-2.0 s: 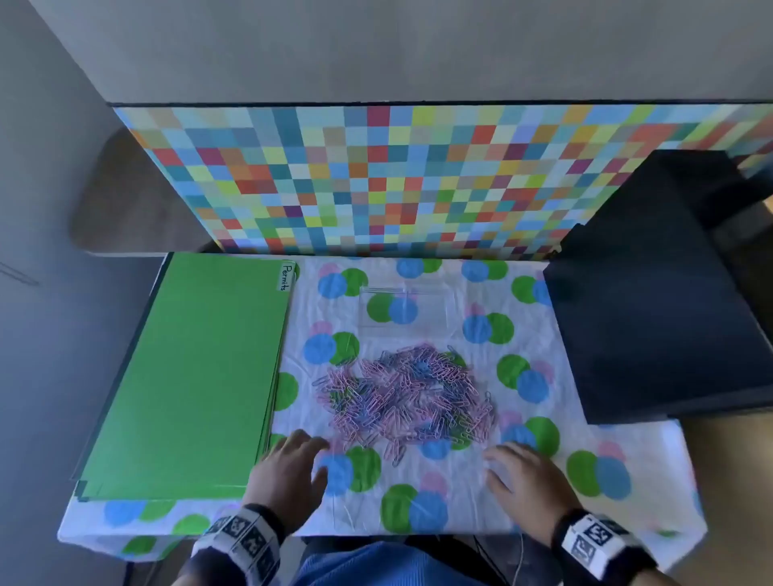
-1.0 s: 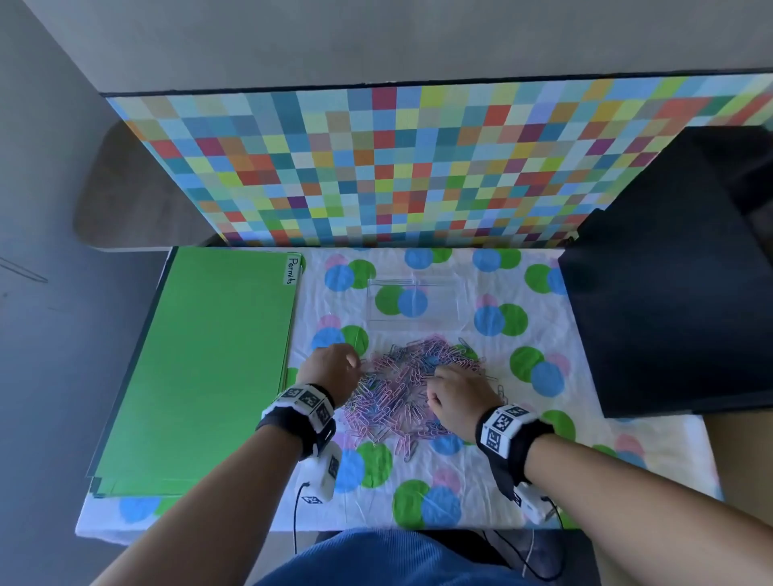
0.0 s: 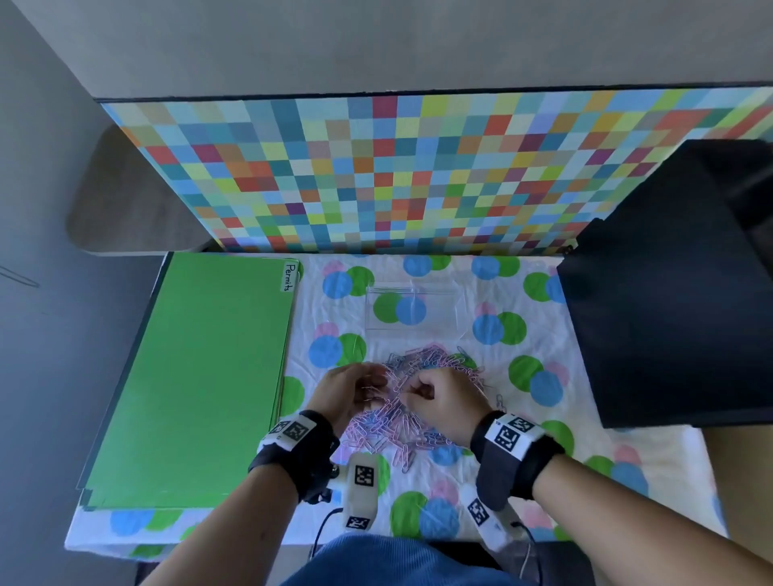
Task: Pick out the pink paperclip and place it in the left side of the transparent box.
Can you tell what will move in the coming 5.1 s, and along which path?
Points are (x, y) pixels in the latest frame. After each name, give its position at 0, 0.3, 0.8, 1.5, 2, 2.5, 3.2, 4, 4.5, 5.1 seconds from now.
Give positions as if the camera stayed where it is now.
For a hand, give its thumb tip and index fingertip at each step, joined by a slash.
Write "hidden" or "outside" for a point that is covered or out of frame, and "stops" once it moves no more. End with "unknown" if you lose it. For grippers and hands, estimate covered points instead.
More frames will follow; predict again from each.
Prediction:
few pink paperclips: (385, 388) (397, 362) (378, 320) (403, 316) stops
left hand: (370, 369)/(384, 373) (379, 340)/(396, 351) (375, 320)/(383, 309) (396, 446)/(404, 440) (384, 432)/(388, 435) (368, 426)/(384, 426) (393, 457)/(390, 452) (366, 426)/(380, 413) (344, 422)/(356, 429) (329, 442)/(346, 426)
right hand: (403, 396)/(404, 399) (411, 363)/(406, 362) (435, 387)/(429, 393) (428, 446)/(422, 433) (434, 446)/(431, 448) (449, 436)/(449, 431) (437, 427)/(431, 442) (424, 428)/(419, 425) (415, 434)/(421, 439) (425, 426)/(421, 425)

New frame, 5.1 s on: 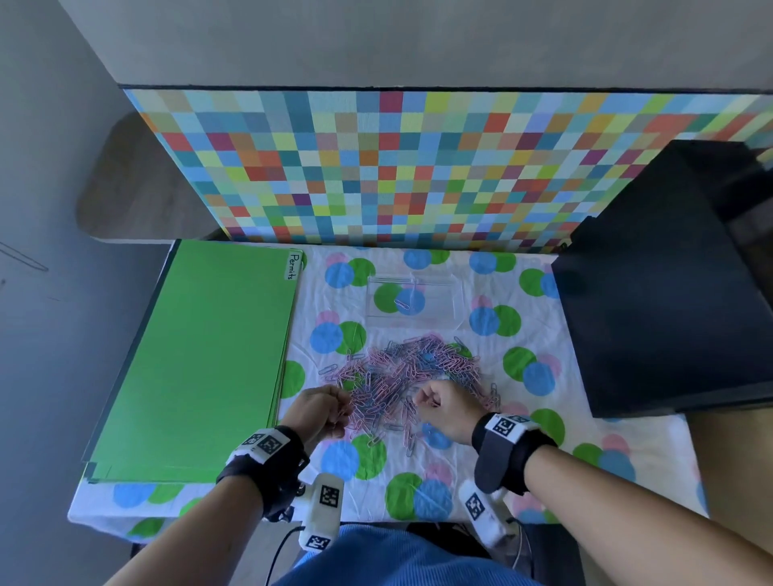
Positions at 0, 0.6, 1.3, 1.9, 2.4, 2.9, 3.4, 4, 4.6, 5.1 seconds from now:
small bunch of pink paperclips: hidden hidden hidden hidden hidden (376, 388) (379, 339) (394, 302) stops
left hand: (328, 423)/(345, 407) (336, 405)/(352, 413) (353, 420)/(355, 421) (357, 405)/(358, 403) (362, 399)/(371, 392) (371, 370)/(390, 374) (368, 313)/(394, 322) (374, 311)/(387, 313) (370, 426)/(370, 426) (361, 415)/(373, 410)
right hand: (421, 410)/(417, 408) (411, 424)/(410, 428) (406, 430)/(407, 435) (410, 422)/(416, 429) (400, 402)/(392, 396) (391, 366)/(376, 379) (449, 319)/(429, 323) (441, 373)/(430, 372) (410, 419)/(409, 426) (429, 400)/(416, 401)

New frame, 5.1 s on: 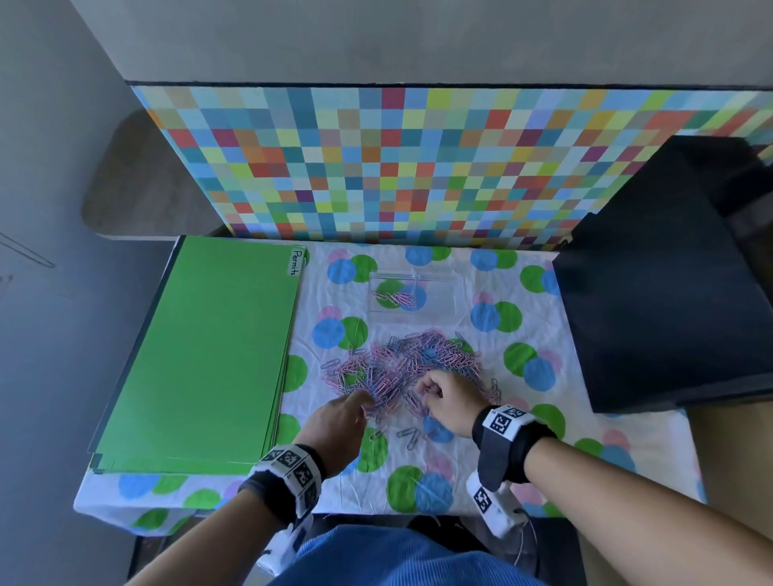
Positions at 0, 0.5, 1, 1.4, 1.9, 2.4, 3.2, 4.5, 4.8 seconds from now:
left hand: (362, 408)/(374, 404) (387, 432)/(380, 423) (348, 405)/(358, 403) (330, 387)/(336, 398) (352, 400)/(352, 403) (314, 386)/(330, 385) (335, 405)/(338, 398) (360, 385)/(367, 392) (377, 351)/(396, 365)
right hand: (430, 394)/(417, 395) (416, 404)/(410, 407) (417, 391)/(411, 394) (405, 389)/(406, 399) (400, 409)/(401, 411) (406, 397)/(402, 400) (393, 410)/(396, 416) (398, 402)/(401, 415) (383, 374)/(383, 373)

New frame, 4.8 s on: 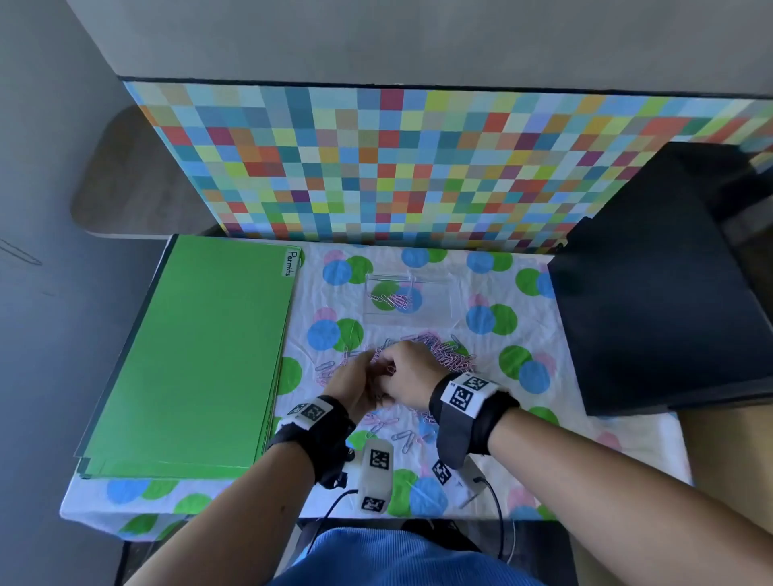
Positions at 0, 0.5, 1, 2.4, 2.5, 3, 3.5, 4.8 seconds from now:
small bunch of pink paperclips: (378, 370) (385, 305) stops
left hand: (373, 354)/(393, 368) (368, 269)/(393, 290) (367, 287)/(377, 292) (327, 414)/(331, 417) (323, 415)/(329, 418) (312, 380)/(312, 394) (321, 378)/(312, 384) (342, 414)/(340, 410)
right hand: (380, 377)/(380, 376) (447, 318)/(439, 298) (452, 370)/(438, 351) (383, 404)/(378, 419) (378, 402)/(382, 419) (374, 421)/(374, 422) (375, 399)/(371, 404) (371, 422)/(377, 424)

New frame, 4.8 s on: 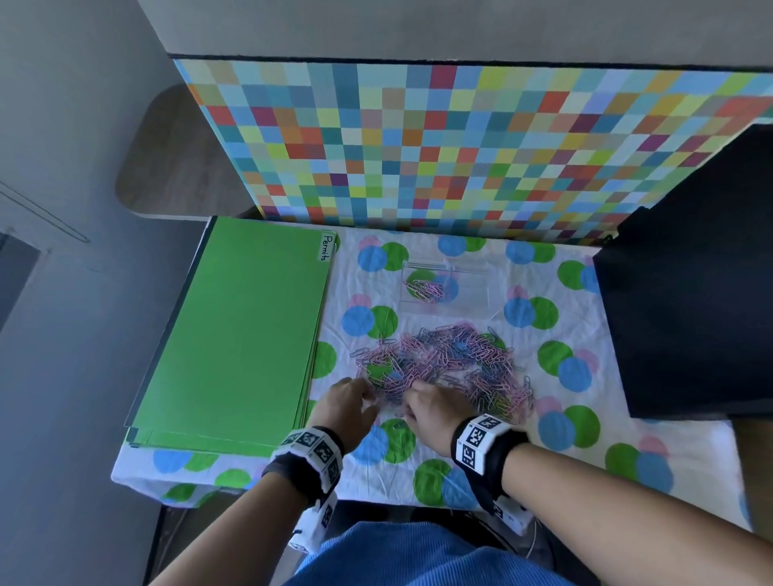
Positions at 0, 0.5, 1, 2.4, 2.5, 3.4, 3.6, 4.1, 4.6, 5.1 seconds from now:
small bunch of pink paperclips: hidden (374, 392) (397, 359) (427, 291) stops
left hand: (375, 400)/(373, 397) (376, 395)/(379, 389) (398, 350)/(420, 349) (434, 378)/(447, 347) (438, 414)/(449, 371) (422, 440)/(428, 391) (411, 442)/(429, 401) (399, 372)/(402, 370) (396, 367)/(396, 367) (391, 369)/(401, 367)
right hand: (405, 410)/(411, 413) (413, 399)/(411, 399) (410, 357)/(401, 354) (470, 393)/(475, 354) (450, 409)/(454, 360) (442, 424)/(450, 368) (463, 426)/(464, 375) (477, 378)/(478, 387) (498, 365)/(487, 357) (482, 388)/(483, 393)

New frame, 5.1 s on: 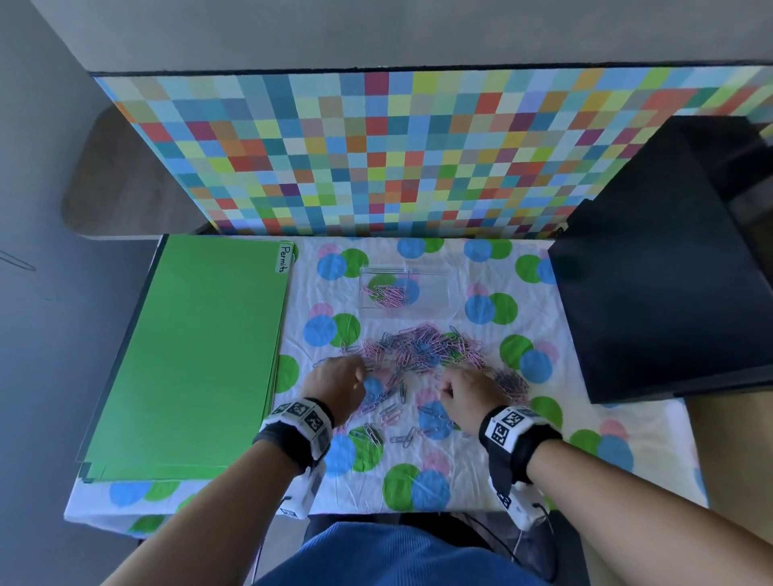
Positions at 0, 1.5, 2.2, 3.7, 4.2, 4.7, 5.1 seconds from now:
small bunch of pink paperclips: hidden hidden hidden (366, 349) (375, 301) (385, 297) (385, 297)
left hand: (354, 378)/(364, 374) (349, 378)/(351, 382) (327, 406)/(315, 417) (354, 328)/(374, 332) (369, 268)/(371, 288) (375, 391)/(384, 395) (382, 432)/(380, 431)
right hand: (446, 388)/(447, 393) (458, 375)/(448, 379) (438, 381)/(442, 386) (391, 350)/(382, 318) (459, 371)/(447, 345) (445, 421)/(442, 426) (436, 428)/(432, 433)

